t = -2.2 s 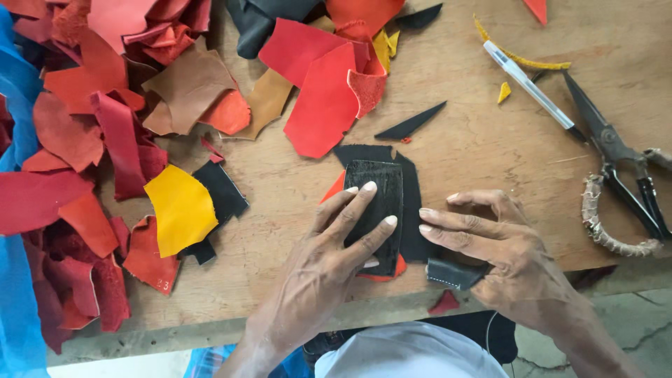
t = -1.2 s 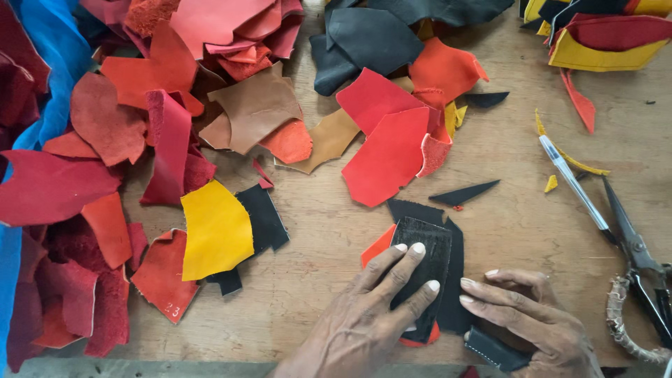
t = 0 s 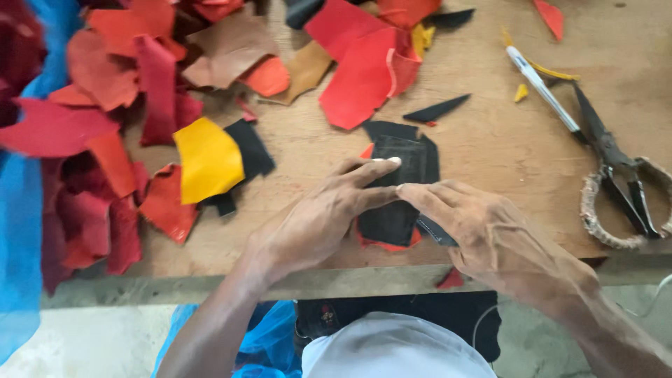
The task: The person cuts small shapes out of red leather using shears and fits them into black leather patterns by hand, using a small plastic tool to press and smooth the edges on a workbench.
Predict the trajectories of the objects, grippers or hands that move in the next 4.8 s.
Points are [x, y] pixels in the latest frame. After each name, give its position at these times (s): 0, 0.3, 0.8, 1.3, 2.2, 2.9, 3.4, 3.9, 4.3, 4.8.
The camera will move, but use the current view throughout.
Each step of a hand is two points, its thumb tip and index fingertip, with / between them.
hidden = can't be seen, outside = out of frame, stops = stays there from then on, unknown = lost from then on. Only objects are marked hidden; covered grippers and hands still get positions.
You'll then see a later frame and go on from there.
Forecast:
left hand: [359, 235]/[400, 188] [339, 197]/[374, 181] [316, 207]/[310, 182] [359, 234]/[334, 201] [350, 231]/[350, 174] [365, 240]/[381, 194] [359, 220]/[404, 178] [371, 226]/[411, 181] [384, 225]/[417, 176] [372, 220]/[412, 169]
right hand: [446, 249]/[402, 191] [437, 282]/[384, 223] [437, 284]/[382, 225] [441, 276]/[382, 226] [445, 258]/[379, 221] [435, 281]/[380, 218] [561, 112]/[571, 84] [477, 163]/[449, 120] [470, 168]/[436, 125] [570, 111]/[569, 91]

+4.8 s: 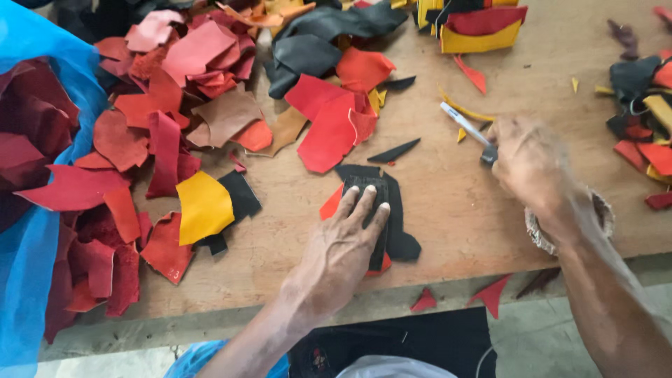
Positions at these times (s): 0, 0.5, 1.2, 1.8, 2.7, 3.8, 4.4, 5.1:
white ballpoint pen: [478, 134] [460, 96] [360, 135] [356, 142] [359, 139] [374, 140] [421, 147] [426, 178]
left hand: [354, 243]/[383, 199] [359, 248]/[382, 203] [367, 249]/[374, 209] [365, 251]/[372, 209] [368, 252]/[375, 210] [366, 241]/[377, 206] [358, 240]/[381, 199] [360, 238]/[380, 201]
right hand: [500, 151]/[497, 137] [457, 142]/[427, 131] [362, 171]/[343, 150] [358, 172]/[340, 147] [357, 170]/[339, 148] [377, 173]/[357, 148] [415, 177]/[392, 157] [421, 209]/[399, 182]

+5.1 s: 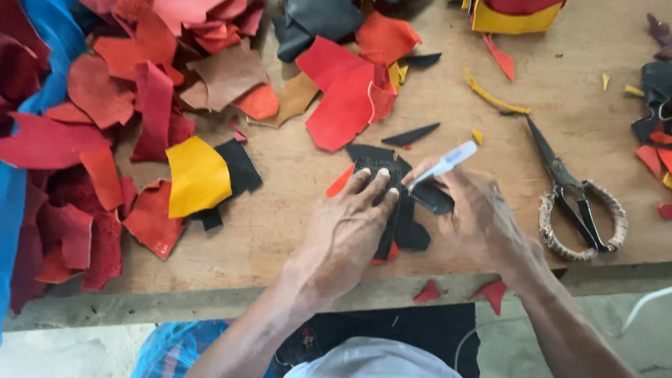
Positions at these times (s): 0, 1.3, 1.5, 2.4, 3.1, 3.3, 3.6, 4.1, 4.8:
dark rectangular template: [377, 205] [374, 203] [375, 200] [362, 188] [274, 184] [275, 184] [275, 186] [267, 187] [267, 187]
black leather piece: [406, 205] [406, 205] [406, 205] [406, 205] [406, 205] [406, 205] [406, 205] [406, 205] [419, 183]
white ballpoint pen: [440, 167] [437, 227] [543, 133] [469, 162] stops
shears with wrapped handles: [567, 186] [567, 186] [567, 186] [575, 185] [564, 173] [566, 176] [565, 177] [580, 196] [651, 308]
left hand: [366, 227]/[390, 188] [369, 229]/[389, 188] [370, 234]/[395, 190] [386, 249]/[386, 198] [287, 212]/[281, 187] [287, 211]/[281, 188] [289, 212]/[279, 188] [377, 192]/[343, 176] [404, 205]/[381, 169]
right hand: [435, 200]/[416, 170] [421, 255]/[408, 227] [492, 205]/[488, 177] [555, 225]/[566, 196] [565, 207]/[581, 198] [562, 208]/[586, 197] [581, 220]/[602, 197] [602, 226]/[599, 214] outside/[608, 341]

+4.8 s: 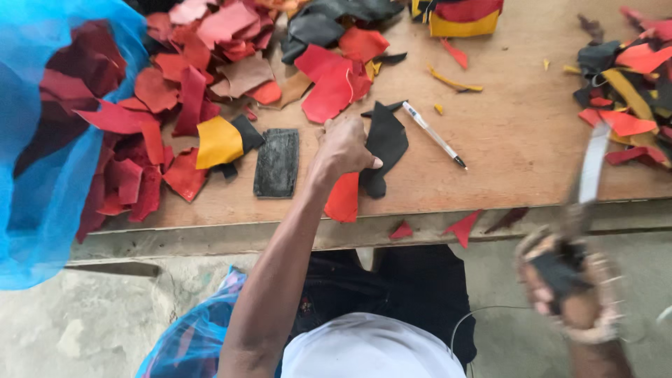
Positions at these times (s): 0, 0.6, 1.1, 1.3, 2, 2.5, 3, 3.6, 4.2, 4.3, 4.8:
black leather piece: [385, 142] [365, 136] [362, 183] [357, 186] [366, 185] [359, 191] [357, 195] [361, 201] [364, 184] [364, 181] [355, 192]
shears with wrapped handles: [578, 226] [435, 304] [408, 300] [403, 292] [408, 291] [409, 289] [406, 284] [405, 263] [412, 232] [409, 228] [421, 282]
left hand: [378, 166]/[361, 141] [375, 151]/[374, 144] [373, 201]/[370, 182] [373, 204]/[372, 185] [376, 198]/[378, 190] [372, 201]/[375, 185] [371, 209]/[374, 192] [370, 204]/[370, 184] [381, 195]/[385, 177] [381, 190]/[385, 171] [362, 194]/[378, 184]
right hand: [593, 253]/[539, 249] [441, 303]/[418, 309] [409, 322]/[401, 298] [403, 313]/[396, 285] [404, 305]/[402, 293] [413, 311]/[406, 294] [406, 302]/[397, 277] [405, 275]/[406, 276] [411, 245]/[417, 247] [410, 239]/[415, 233] [420, 295]/[417, 285]

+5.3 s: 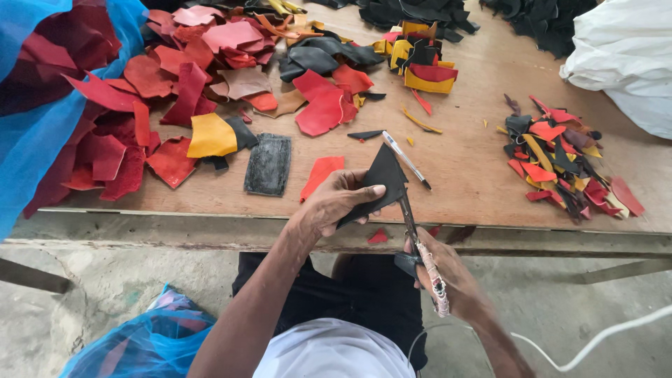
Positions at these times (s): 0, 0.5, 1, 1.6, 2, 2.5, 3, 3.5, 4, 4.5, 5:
black leather piece: [381, 183] [377, 195] [377, 196] [387, 197] [390, 192] [387, 186] [385, 172] stops
orange-red leather piece: [320, 174] [320, 174] [320, 174] [320, 174] [320, 174] [320, 174] [320, 174] [320, 174] [320, 174] [351, 177] [356, 165]
shears with wrapped handles: [417, 244] [414, 250] [412, 240] [419, 229] [452, 210] [446, 220] [443, 230] [442, 234] [465, 202] [451, 213] [444, 228]
left hand: [382, 189]/[387, 186] [380, 185]/[386, 185] [384, 187]/[390, 188] [394, 195]/[399, 197] [388, 193]/[396, 178] [384, 184]/[380, 165] [367, 175]/[362, 160] [363, 172]/[364, 158] [372, 158]/[373, 145] [344, 189]/[312, 152] [339, 161]/[335, 151]
right hand: [413, 269]/[410, 253] [409, 267]/[415, 260] [405, 255]/[408, 248] [422, 252]/[420, 241] [443, 235]/[443, 227] [422, 241]/[426, 234] [421, 245]/[425, 241] [426, 252]/[428, 245] [455, 214]/[467, 203] [446, 237]/[456, 226] [437, 252]/[438, 240]

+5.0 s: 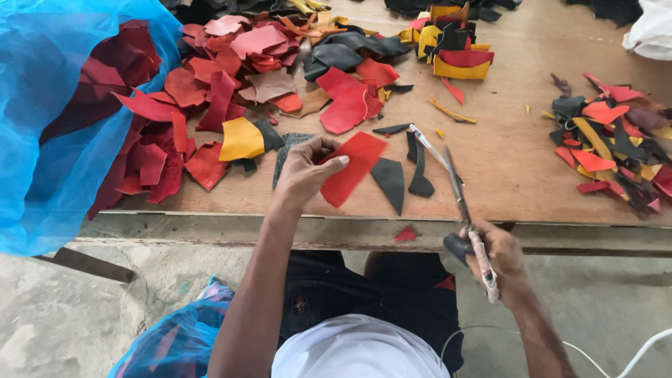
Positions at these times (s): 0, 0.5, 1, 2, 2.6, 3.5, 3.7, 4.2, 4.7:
orange-red leather piece: [352, 167] [350, 202] [358, 168] [352, 174] [363, 183] [369, 214] [369, 221] [391, 232] [411, 207]
shears with wrapped handles: [468, 226] [445, 251] [432, 246] [424, 248] [426, 238] [441, 253] [441, 255] [463, 229] [498, 205]
left hand: [350, 159]/[346, 150] [369, 170]/[367, 147] [391, 175]/[392, 166] [391, 175]/[390, 166] [400, 183]/[396, 175] [389, 192]/[395, 178] [392, 205]/[399, 193] [403, 232]/[414, 201] [395, 228]/[412, 189]
right hand: [461, 252]/[462, 238] [451, 279]/[446, 263] [434, 273]/[430, 256] [411, 258]/[420, 260] [406, 252]/[421, 253] [432, 269]/[437, 257] [433, 270]/[440, 258] [445, 255]/[447, 239] [449, 220]/[461, 206]

